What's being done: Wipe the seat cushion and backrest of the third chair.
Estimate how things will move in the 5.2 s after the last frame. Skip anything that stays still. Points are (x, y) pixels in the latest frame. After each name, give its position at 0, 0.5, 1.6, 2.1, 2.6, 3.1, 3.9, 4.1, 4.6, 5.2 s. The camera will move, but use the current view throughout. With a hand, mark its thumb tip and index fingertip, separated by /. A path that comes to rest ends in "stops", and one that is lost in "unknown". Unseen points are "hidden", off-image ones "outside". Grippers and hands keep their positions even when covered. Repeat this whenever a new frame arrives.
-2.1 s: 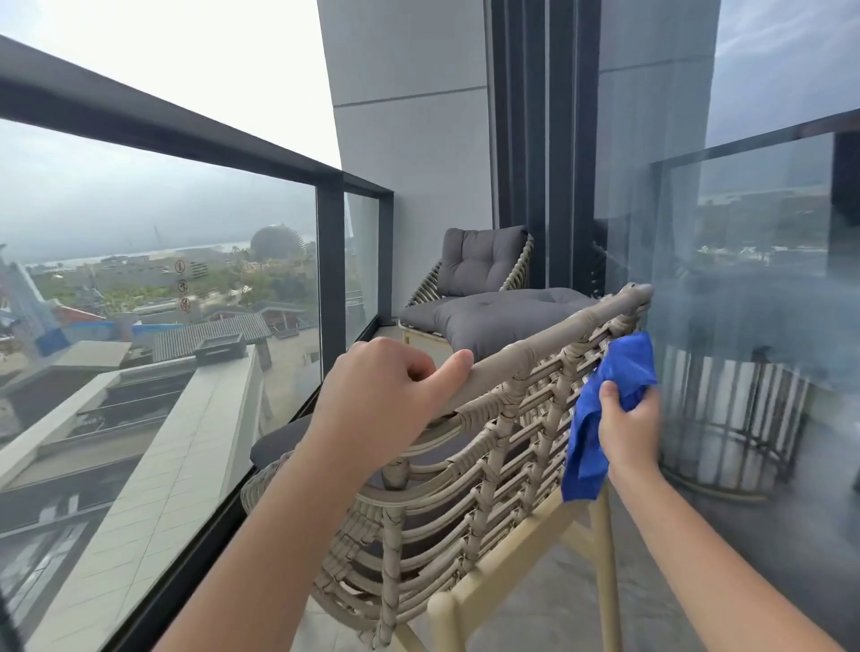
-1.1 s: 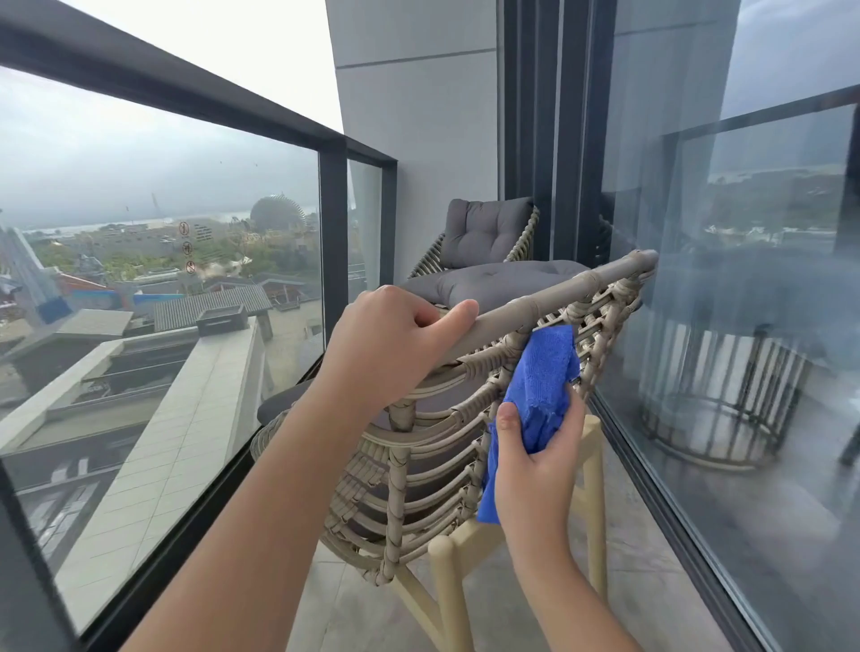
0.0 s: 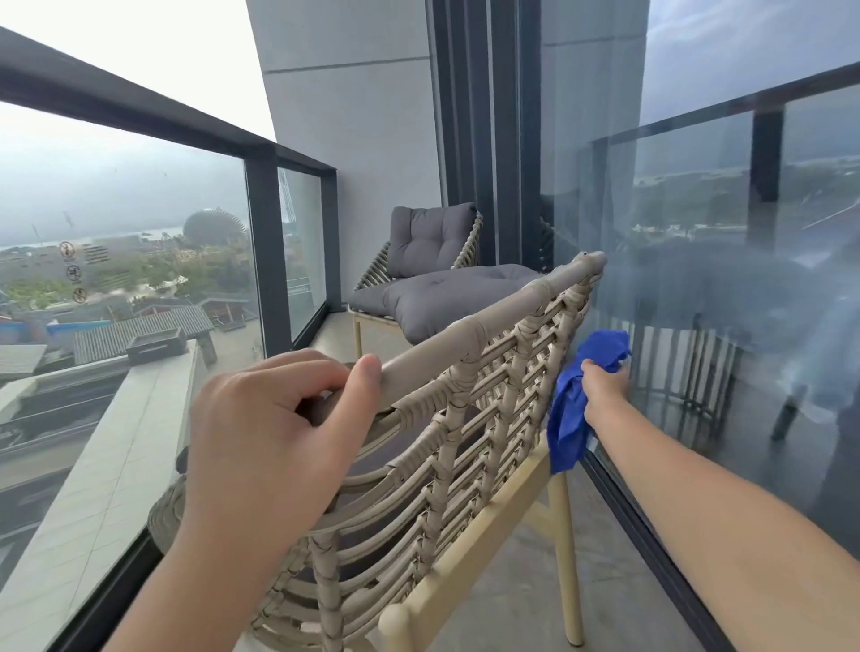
blue cleaning cloth: (580, 394) (566, 396) (520, 449) (479, 470) (391, 569) (586, 428) (559, 423) (550, 428) (511, 470) (441, 546)
woven wicker chair: (417, 477) (438, 470) (403, 500) (376, 516) (381, 486) (398, 495) (411, 486) (407, 491) (393, 512) (373, 514)
left hand: (367, 361)/(370, 421) (367, 363)/(376, 423) (359, 352)/(362, 420) (355, 350)/(337, 422) (350, 353)/(326, 431) (347, 354)/(336, 440) (345, 359)/(334, 445) (344, 360)/(336, 441) (343, 358)/(331, 441) (340, 358)/(319, 430)
right hand: (584, 363)/(596, 363) (560, 382)/(569, 371) (512, 440)/(536, 409) (448, 490)/(494, 456) (355, 593)/(407, 529) (581, 418)/(601, 402) (556, 410)/(559, 393) (545, 416)/(556, 399) (498, 468)/(519, 437) (409, 554)/(450, 509)

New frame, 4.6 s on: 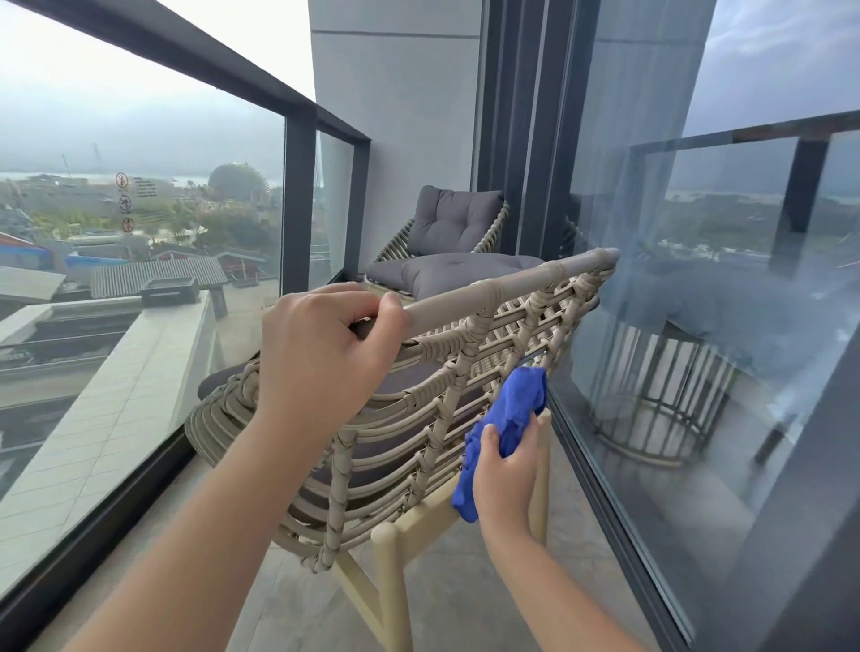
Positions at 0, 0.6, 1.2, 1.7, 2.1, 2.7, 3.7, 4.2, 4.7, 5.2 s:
blue cleaning cloth: (503, 430) (434, 476) (484, 483) (564, 412) (552, 417) (529, 429) (451, 485) (369, 542) (417, 521) (544, 439)
woven wicker chair: (410, 417) (392, 420) (402, 420) (402, 407) (411, 399) (422, 408) (409, 412) (402, 410) (399, 417) (440, 385)
left hand: (384, 294)/(371, 353) (383, 293)/(357, 349) (381, 291)/(369, 355) (379, 297)/(369, 357) (377, 294)/(365, 356) (379, 290)/(367, 355) (376, 293)/(360, 354) (378, 291)/(356, 354) stops
right hand: (491, 427)/(514, 404) (407, 478)/(446, 448) (488, 471)/(513, 451) (566, 398)/(579, 380) (545, 390)/(557, 391) (532, 411)/(553, 400) (435, 483)/(461, 455) (347, 525)/(398, 492) (414, 519)/(432, 486) (538, 443)/(574, 419)

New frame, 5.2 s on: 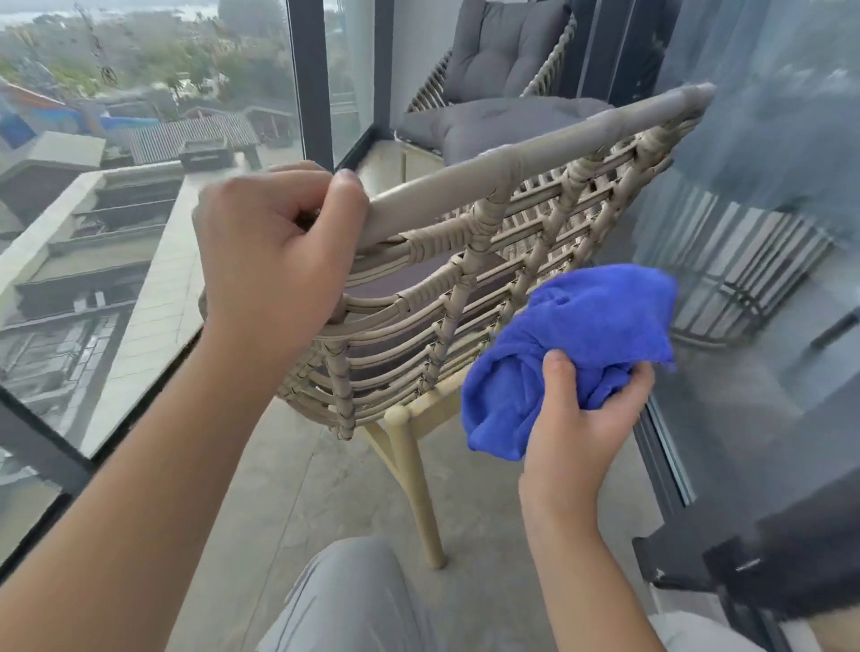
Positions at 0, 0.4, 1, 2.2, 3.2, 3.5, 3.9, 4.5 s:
blue cleaning cloth: (564, 350) outside hidden outside (534, 238) (511, 276) (469, 286) (469, 276)
woven wicker chair: (430, 296) (407, 173) (302, 144) (265, 446) stops
left hand: (340, 185)/(307, 258) (422, 178)/(336, 244) (290, 268)/(280, 279) (181, 115)/(207, 123) (473, 225)/(461, 237) (467, 258)/(458, 273) stops
right hand: (557, 354)/(604, 329) outside unknown

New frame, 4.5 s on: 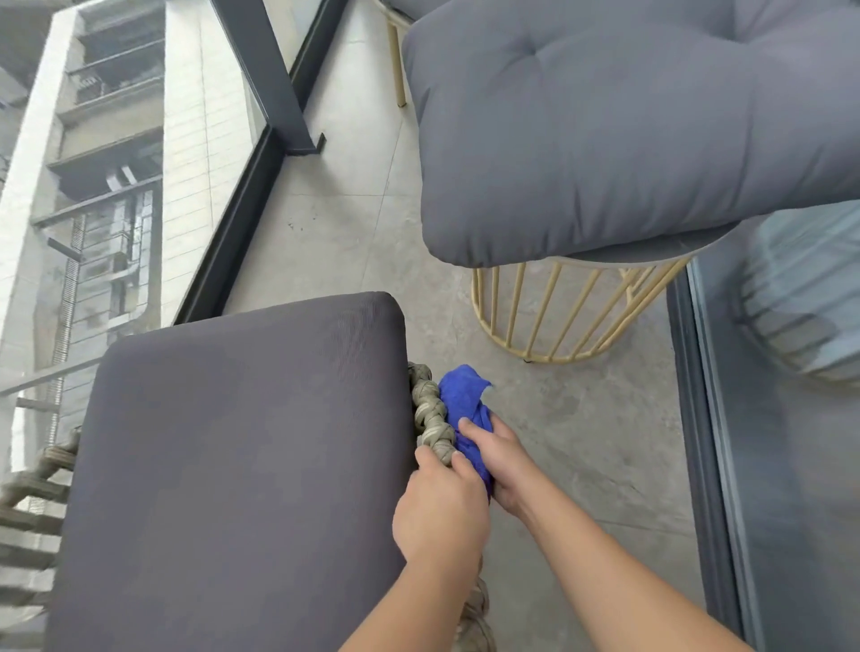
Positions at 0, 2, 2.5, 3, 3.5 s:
blue cleaning cloth: (466, 410) (495, 499) (503, 505) (514, 514) (475, 581)
left hand: (451, 455)/(441, 465) (444, 450)/(445, 466) (442, 451)/(443, 467) (437, 466)/(438, 456) (394, 580)/(360, 496)
right hand: (456, 425)/(452, 418) (483, 483)/(481, 484) unknown

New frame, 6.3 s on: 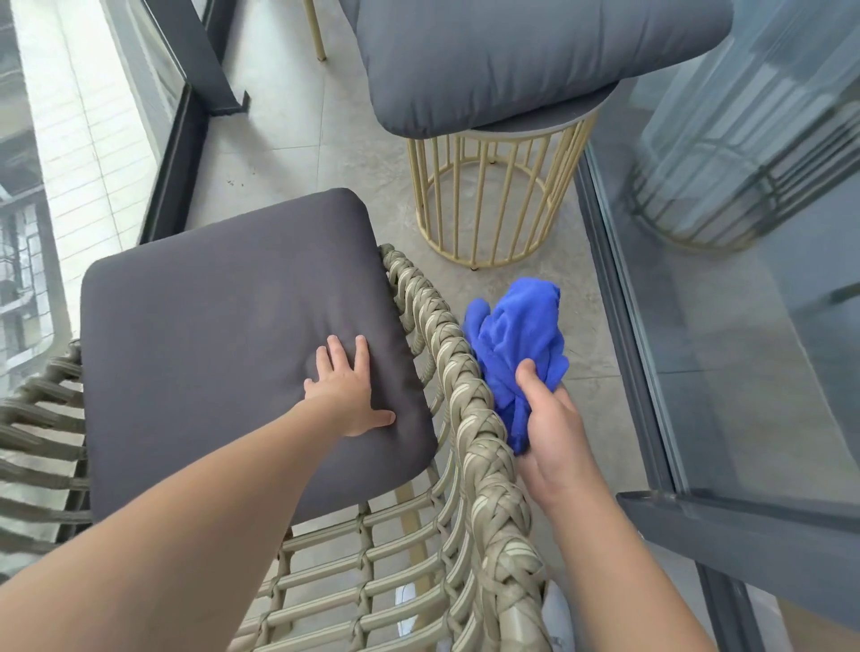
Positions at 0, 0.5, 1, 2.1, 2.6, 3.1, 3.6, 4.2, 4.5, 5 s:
blue cleaning cloth: (517, 352) (519, 385) (521, 418) hidden (549, 425) (539, 517) (533, 590) (608, 614) outside hidden
left hand: (394, 416)/(357, 335) (397, 413)/(364, 349) (439, 445)/(444, 454) (505, 415)/(489, 422) (508, 420)/(498, 428) (492, 415)/(496, 435) (494, 416)/(495, 432) (488, 456)/(491, 480) (617, 430)/(714, 499) unknown

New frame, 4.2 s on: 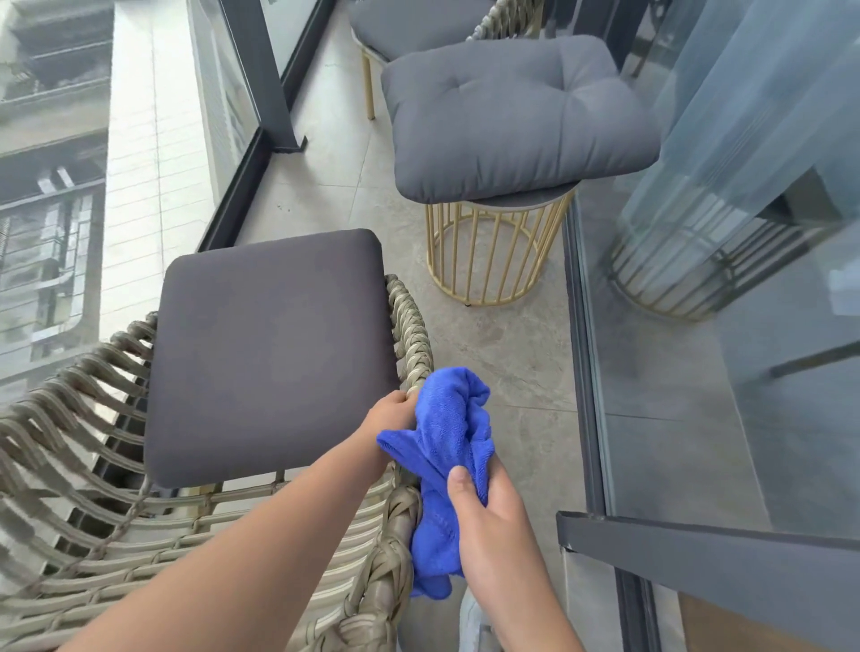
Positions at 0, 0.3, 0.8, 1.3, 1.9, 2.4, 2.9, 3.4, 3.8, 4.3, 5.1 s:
blue cleaning cloth: (446, 464) (450, 407) hidden hidden outside outside (332, 57) (232, 75) outside outside hidden
gray tufted back cushion: (513, 118) (513, 118) (513, 118) (513, 118) (513, 118) (513, 118) (526, 124) (395, 95) (196, 250) (101, 514) hidden
left hand: (421, 409)/(419, 424) (411, 333)/(454, 371) unknown
right hand: (455, 461)/(446, 429) (469, 387)/(469, 360) unknown

